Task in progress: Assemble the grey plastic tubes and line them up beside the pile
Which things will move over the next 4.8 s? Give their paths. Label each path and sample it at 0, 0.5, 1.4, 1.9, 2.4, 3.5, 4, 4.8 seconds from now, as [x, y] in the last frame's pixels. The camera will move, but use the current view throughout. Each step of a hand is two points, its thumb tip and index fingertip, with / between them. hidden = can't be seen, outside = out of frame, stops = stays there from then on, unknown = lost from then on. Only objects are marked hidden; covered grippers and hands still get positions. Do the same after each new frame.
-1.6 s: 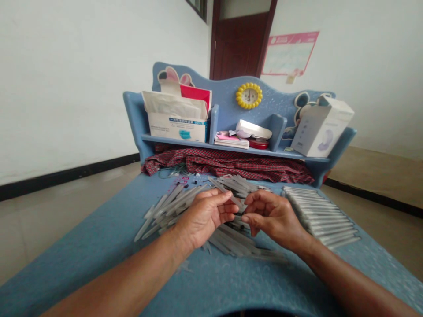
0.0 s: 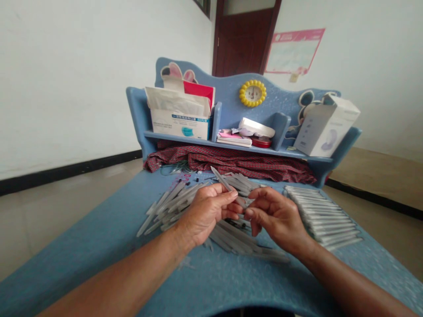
small black end plug: [245, 210] [243, 207] [243, 204] [244, 205] [245, 203] [249, 204] [236, 213] [237, 214]
right hand: [247, 211]/[250, 201] [243, 209]/[249, 211] [244, 206]/[245, 217] [244, 205]/[246, 213] [244, 204]/[245, 210] [253, 202]/[248, 215] [247, 206]/[251, 209] [249, 217]/[246, 221]

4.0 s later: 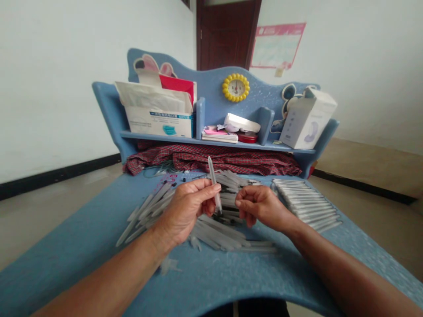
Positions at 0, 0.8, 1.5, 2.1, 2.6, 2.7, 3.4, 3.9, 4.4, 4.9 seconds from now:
grey plastic pen tube: [214, 184] [216, 185] [220, 195] [216, 186] [219, 188] [219, 188] [222, 193] [229, 202] [231, 205] [233, 203]
small black end plug: [220, 212] [222, 214] [220, 226] [217, 217] [207, 215] [207, 215] [208, 219] [211, 229] [210, 232] hidden
translucent pen cap: hidden hidden hidden hidden hidden hidden hidden [261, 176] [252, 179] [255, 190]
left hand: [223, 187]/[219, 197] [223, 189]/[220, 199] [227, 196]/[221, 209] [223, 192]/[222, 198] [225, 190]/[223, 198] [225, 190]/[222, 199] [229, 197]/[224, 207] [234, 206]/[231, 215] [235, 211]/[233, 221] [230, 207]/[229, 219]
right hand: [233, 204]/[237, 207] [236, 215]/[234, 218] [236, 206]/[233, 210] [245, 212]/[241, 213] [271, 188]/[269, 189] [272, 188]/[270, 189] [263, 192]/[261, 193] [259, 177]/[260, 179] [253, 181]/[254, 182] [254, 195]/[253, 195]

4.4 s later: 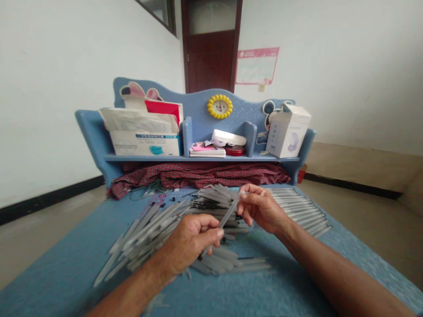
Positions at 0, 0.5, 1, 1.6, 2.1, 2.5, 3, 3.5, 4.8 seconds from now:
grey plastic pen tube: [221, 225] [223, 222] [220, 220] [230, 204] [258, 179] [276, 190] [274, 191] hidden hidden
translucent pen cap: [241, 195] [245, 206] [240, 208] [242, 190] [254, 173] [267, 189] [266, 189] hidden hidden
left hand: [225, 231]/[224, 243] [220, 227]/[221, 240] [217, 224]/[216, 237] [220, 219]/[220, 224] [216, 218]/[215, 209] [216, 224]/[219, 217] [214, 225]/[218, 219] [211, 222]/[216, 216] [219, 226]/[223, 227]
right hand: [242, 197]/[243, 198] [244, 212]/[244, 211] [239, 210]/[238, 212] [231, 206]/[223, 208] [261, 184]/[261, 185] [287, 188]/[283, 190] [283, 188]/[279, 189] [260, 200]/[259, 196] [264, 216]/[263, 222]

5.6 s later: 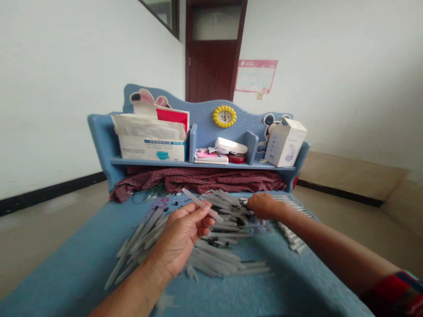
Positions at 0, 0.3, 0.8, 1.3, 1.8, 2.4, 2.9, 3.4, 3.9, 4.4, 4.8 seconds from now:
grey plastic pen tube: [202, 205] [203, 207] [209, 212] [206, 213] [203, 211] [198, 210] [206, 210] [204, 204] [202, 205] stops
thin pen refill: hidden hidden hidden [268, 222] [257, 230] [251, 231] [229, 225] hidden hidden hidden hidden
left hand: [210, 210]/[211, 208] [212, 210]/[212, 212] [217, 215]/[217, 219] [213, 214]/[212, 218] [209, 212]/[208, 215] [205, 209]/[204, 212] [213, 213]/[212, 211] [205, 207]/[208, 204] [206, 208]/[208, 207] stops
right hand: [257, 209]/[251, 209] [255, 210]/[250, 210] [255, 214]/[254, 220] [285, 226]/[290, 236] [277, 242]/[286, 254] [273, 239]/[280, 251] [241, 234]/[242, 242] [249, 204]/[249, 209] [258, 211]/[255, 212] unknown

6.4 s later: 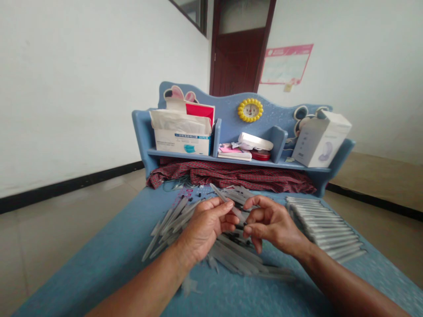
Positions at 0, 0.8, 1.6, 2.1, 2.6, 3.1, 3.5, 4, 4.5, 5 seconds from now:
grey plastic pen tube: [228, 203] [229, 203] [224, 200] [223, 199] [224, 199] [224, 198] [227, 195] [229, 196] [241, 219] [239, 213]
small black end plug: [245, 225] [245, 224] [243, 217] [243, 216] [243, 215] [244, 214] [248, 216] [244, 221] [243, 251] [239, 242]
left hand: [235, 205]/[236, 205] [236, 205]/[237, 207] [231, 202]/[232, 206] [232, 201]/[232, 205] [232, 201]/[233, 205] [235, 202]/[233, 205] [236, 203]/[237, 200] [239, 201]/[237, 205] [249, 218]/[243, 229] [247, 217]/[244, 223]
right hand: [247, 231]/[247, 211] [246, 228]/[245, 213] [243, 216]/[243, 229] [243, 216]/[242, 222] [243, 216]/[242, 225] [246, 213]/[242, 228] [250, 210]/[245, 229] [257, 200]/[253, 214] [269, 191]/[271, 198] [288, 201]/[286, 202]

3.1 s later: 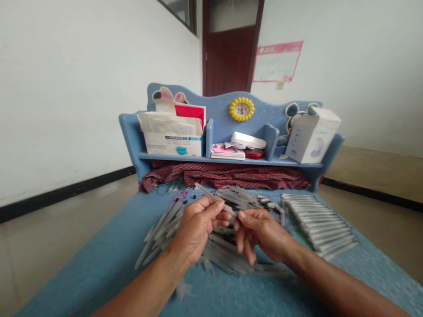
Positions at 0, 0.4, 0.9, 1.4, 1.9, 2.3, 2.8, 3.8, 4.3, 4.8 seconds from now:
grey plastic pen tube: [217, 201] [219, 198] [221, 199] [234, 220] [232, 215] [235, 222] [234, 225] [242, 226] stops
small black end plug: [237, 216] [241, 217] [237, 222] [237, 253] [232, 244] [227, 251] [225, 256] hidden hidden hidden
translucent pen cap: hidden hidden hidden hidden hidden hidden hidden [263, 204] [265, 211] [260, 217]
left hand: [227, 204]/[226, 207] [228, 205]/[229, 202] [231, 203]/[230, 207] [242, 220]/[236, 231] [240, 219]/[238, 224] [243, 225]/[240, 232] [242, 230]/[239, 237] [244, 236]/[244, 242] [243, 232]/[238, 247] [241, 228]/[231, 245]
right hand: [238, 214]/[235, 230] [242, 211]/[238, 230] [249, 201]/[246, 215] [262, 191]/[265, 197] [282, 199]/[281, 200] [279, 206]/[276, 201] [281, 217]/[277, 211] [266, 210]/[264, 208] [265, 214]/[264, 213] [260, 219]/[262, 221]

